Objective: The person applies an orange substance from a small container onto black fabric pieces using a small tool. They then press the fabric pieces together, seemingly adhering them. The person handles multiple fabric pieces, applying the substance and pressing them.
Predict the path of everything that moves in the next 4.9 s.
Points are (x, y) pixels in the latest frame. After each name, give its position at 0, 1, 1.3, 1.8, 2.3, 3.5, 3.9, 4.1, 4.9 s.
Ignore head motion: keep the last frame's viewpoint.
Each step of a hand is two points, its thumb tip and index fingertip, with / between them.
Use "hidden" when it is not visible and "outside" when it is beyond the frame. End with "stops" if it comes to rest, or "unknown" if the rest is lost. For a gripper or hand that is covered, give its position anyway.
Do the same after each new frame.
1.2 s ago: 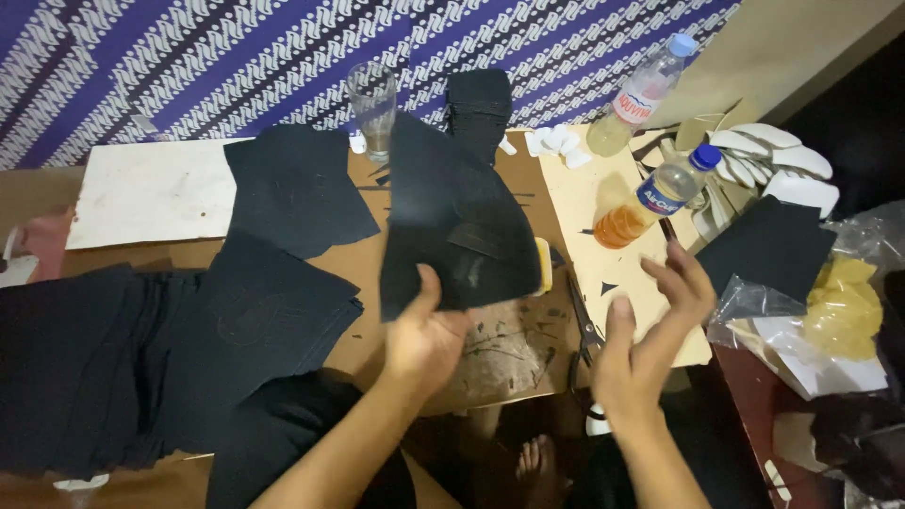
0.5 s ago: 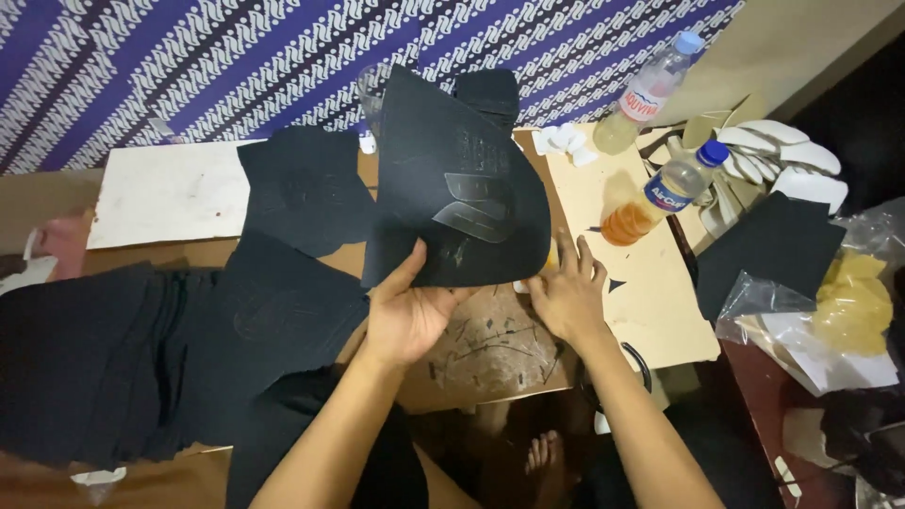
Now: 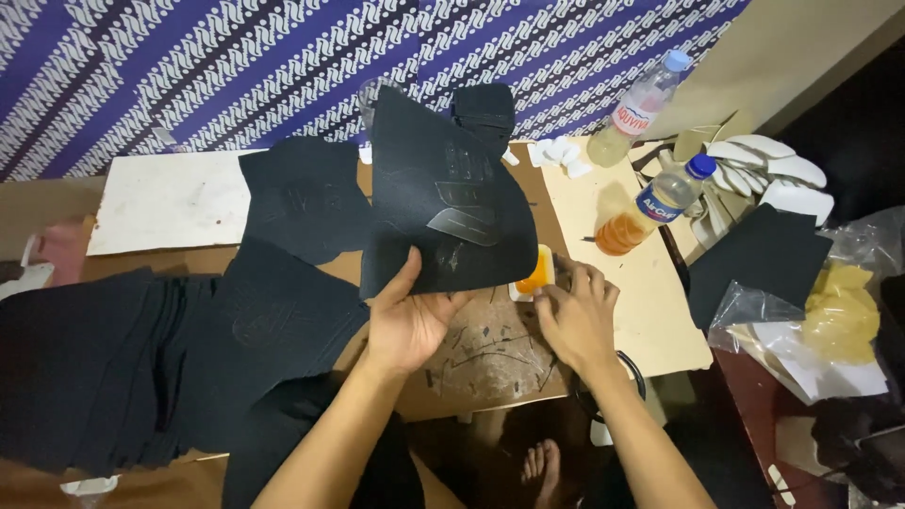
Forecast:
black fabric piece with glossy logo: (441, 205) (477, 231) (473, 230) (470, 230) (470, 229) (475, 233) (469, 232) (467, 232) (464, 224)
left hand: (413, 243)/(440, 221) (457, 274)/(492, 255) (455, 272)/(497, 254) (452, 270)/(498, 251) (450, 270)/(496, 258) (457, 277)/(490, 261) (455, 278)/(502, 313) (450, 277)/(506, 318) (431, 262)/(473, 254)
right hand: (539, 295)/(542, 295) (531, 320)/(515, 283) (523, 322)/(508, 285) (517, 331)/(503, 291) (530, 332)/(513, 306) (513, 323)/(506, 278) (499, 328)/(496, 282) (497, 336)/(491, 292) (613, 286)/(628, 252)

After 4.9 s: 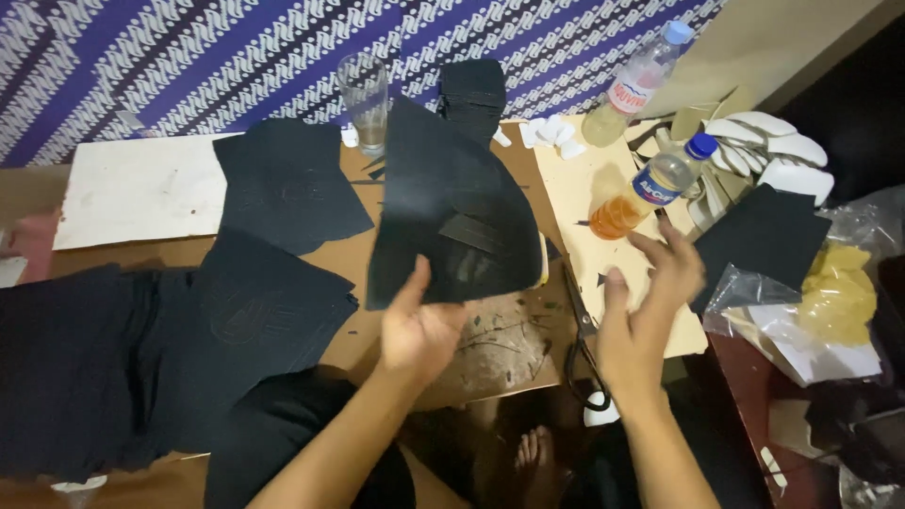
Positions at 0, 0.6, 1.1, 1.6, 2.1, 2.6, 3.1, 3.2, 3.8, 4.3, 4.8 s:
black fabric piece with glossy logo: (451, 212) (432, 196) (429, 202) (425, 203) (460, 227) (454, 228) (449, 228) (451, 229) (449, 225) (342, 216) (224, 152)
left hand: (416, 253)/(461, 244) (373, 247)/(404, 221) (436, 286)/(444, 279) (456, 271)/(471, 272) (461, 280)/(491, 280) (490, 297)/(487, 270) (489, 297)/(493, 282) (492, 297)/(499, 281) (477, 283)/(489, 268) (366, 232)/(368, 225) (237, 180)/(236, 180)
right hand: (609, 278)/(625, 241) (527, 277)/(525, 261) (537, 294)/(540, 290) (531, 305)/(543, 305) (527, 310)/(511, 272) (516, 311)/(501, 277) (510, 316)/(496, 277) (511, 317)/(496, 278) (595, 356)/(603, 331) (640, 302)/(683, 281) (628, 299)/(663, 273)

